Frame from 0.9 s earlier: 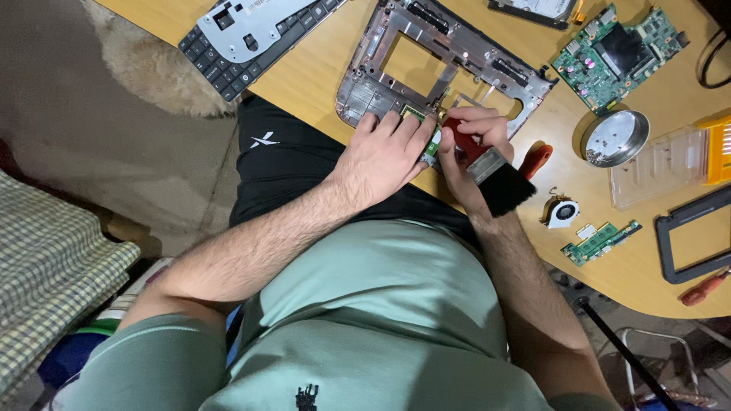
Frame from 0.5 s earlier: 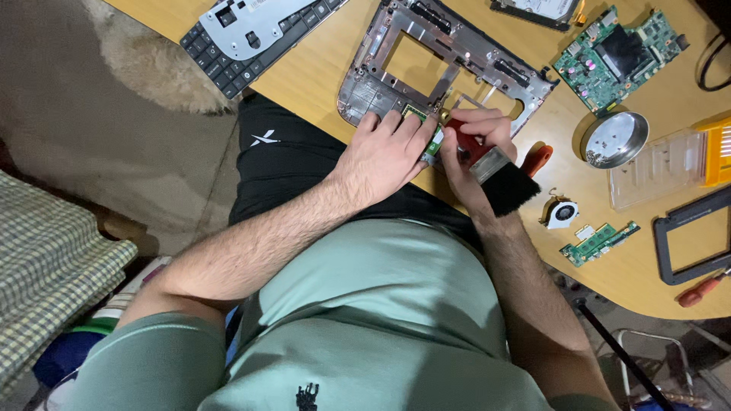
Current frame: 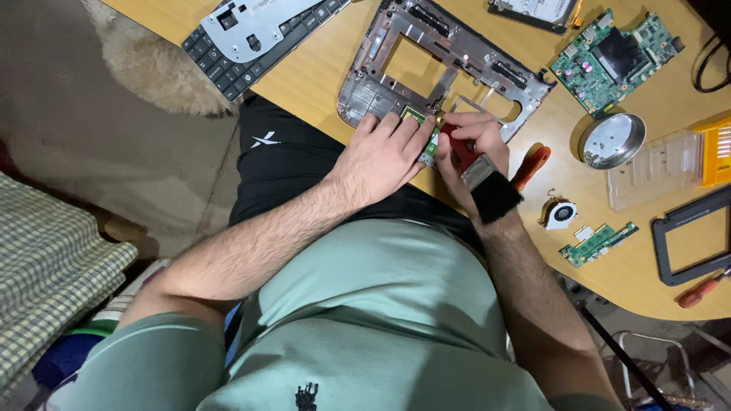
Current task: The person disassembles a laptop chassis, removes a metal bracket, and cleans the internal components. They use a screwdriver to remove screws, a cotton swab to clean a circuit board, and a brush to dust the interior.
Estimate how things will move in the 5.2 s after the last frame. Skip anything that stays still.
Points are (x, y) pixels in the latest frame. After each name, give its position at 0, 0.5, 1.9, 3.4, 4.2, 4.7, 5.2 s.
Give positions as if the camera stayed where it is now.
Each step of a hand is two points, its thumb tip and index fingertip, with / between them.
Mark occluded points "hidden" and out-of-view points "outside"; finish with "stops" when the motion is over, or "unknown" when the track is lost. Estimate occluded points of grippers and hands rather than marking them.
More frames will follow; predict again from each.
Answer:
red-handled paintbrush: (476, 171) (538, 215) (564, 159) stops
orange-handled screwdriver: (528, 170) (528, 170) (528, 170) (527, 170) (490, 141) (487, 138) (483, 139)
left hand: (427, 161)/(433, 116) (426, 164)/(438, 120) (420, 152)/(430, 138) (431, 161)/(440, 128) stops
right hand: (440, 131)/(454, 134) (490, 211)/(521, 192) (511, 193)/(530, 188) (510, 182)/(531, 179) (474, 134)/(492, 136) (471, 130)/(487, 132) (466, 130)/(481, 135)

